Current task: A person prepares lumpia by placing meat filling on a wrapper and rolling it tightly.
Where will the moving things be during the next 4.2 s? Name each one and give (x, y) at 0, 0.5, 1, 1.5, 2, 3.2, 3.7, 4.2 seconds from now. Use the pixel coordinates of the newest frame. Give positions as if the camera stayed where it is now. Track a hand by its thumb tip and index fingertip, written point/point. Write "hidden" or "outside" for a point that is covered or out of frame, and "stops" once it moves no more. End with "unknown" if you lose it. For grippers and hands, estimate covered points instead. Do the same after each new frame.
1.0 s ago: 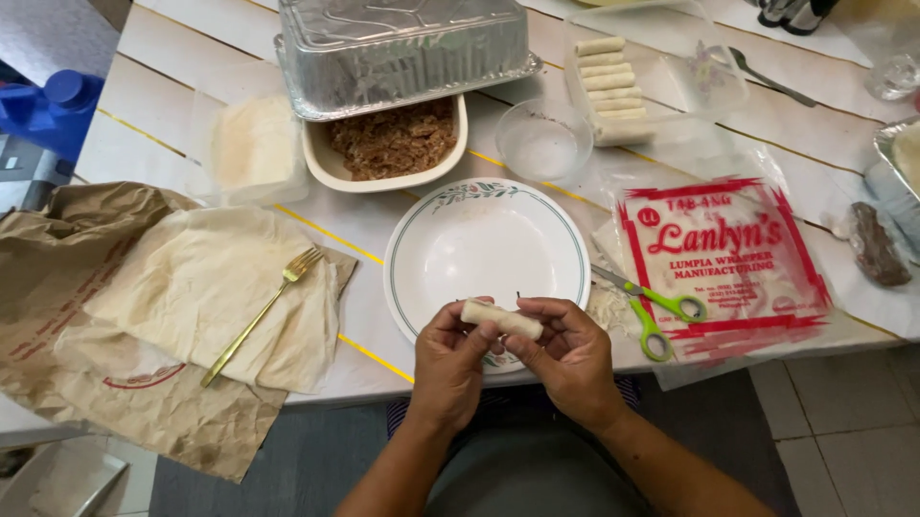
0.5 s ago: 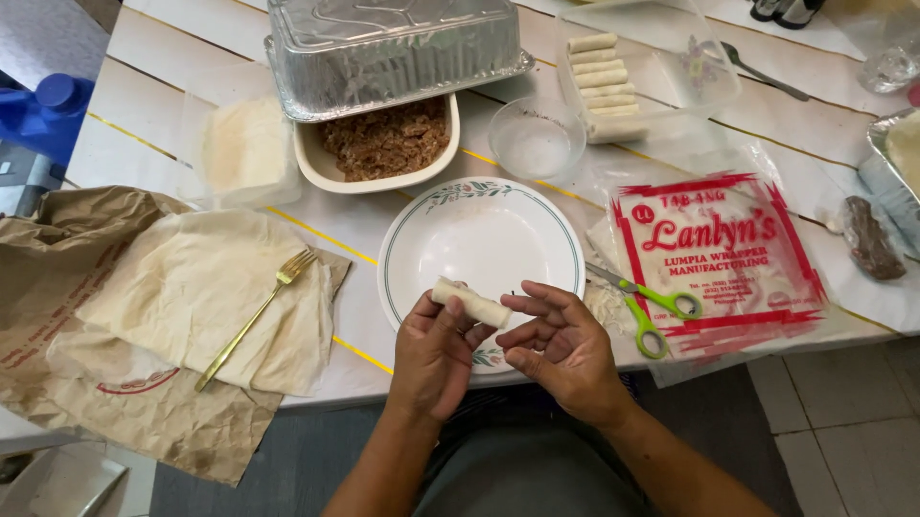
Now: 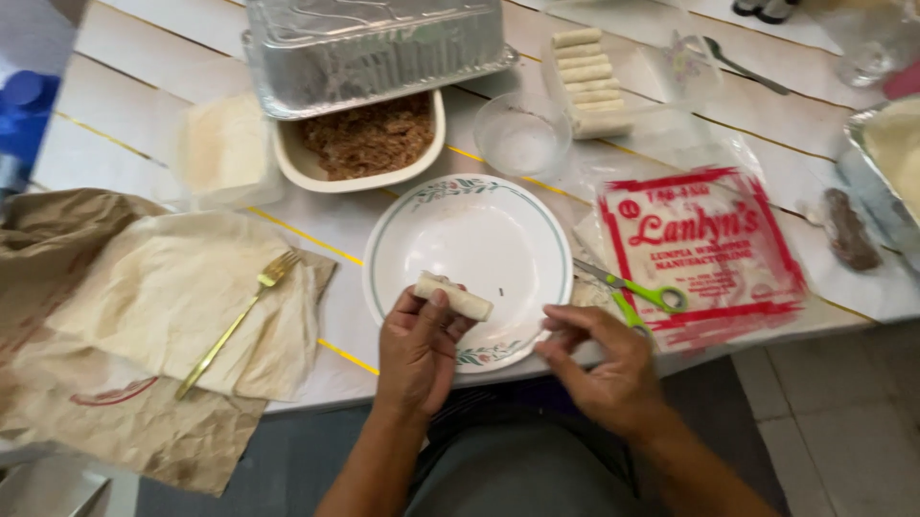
rolled lumpia: (453, 297) (483, 298) (501, 296) (525, 287) (549, 281) (597, 286) (597, 292) (597, 293)
green-handled scissors: (622, 290) (625, 291) (625, 290) (639, 287) (638, 323) (628, 332) (629, 335) (618, 334)
left hand: (440, 294)/(441, 292) (469, 288)/(473, 273) (493, 287)/(499, 270) (519, 276)/(523, 261) (544, 273)/(540, 255) (595, 273)/(585, 264) (595, 281)/(586, 272) (595, 280)/(587, 272)
right hand: (539, 346)/(547, 309) (650, 319)/(654, 301) (656, 326)/(658, 293) (667, 323)/(665, 282) (641, 383)/(636, 334) (621, 390)/(615, 340) (620, 393)/(610, 345) (606, 389)/(603, 344)

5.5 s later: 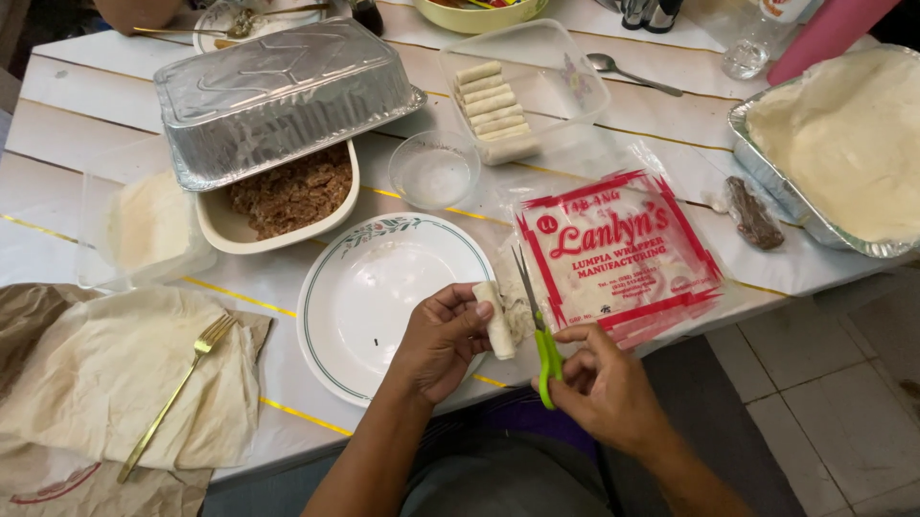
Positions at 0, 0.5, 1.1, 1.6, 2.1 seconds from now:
rolled lumpia: (494, 320) (463, 329) (405, 339) (392, 350) (367, 351)
green-handled scissors: (540, 330) (537, 298) (514, 304) (494, 306) (494, 306)
left hand: (491, 307)/(486, 299) (452, 321)/(453, 293) (391, 339)/(385, 310) (388, 361)/(380, 340) (375, 354)/(366, 326)
right hand: (538, 386)/(553, 342) (547, 330)/(575, 317) (534, 342)/(535, 317) (388, 367)/(384, 337) (381, 373)/(358, 344)

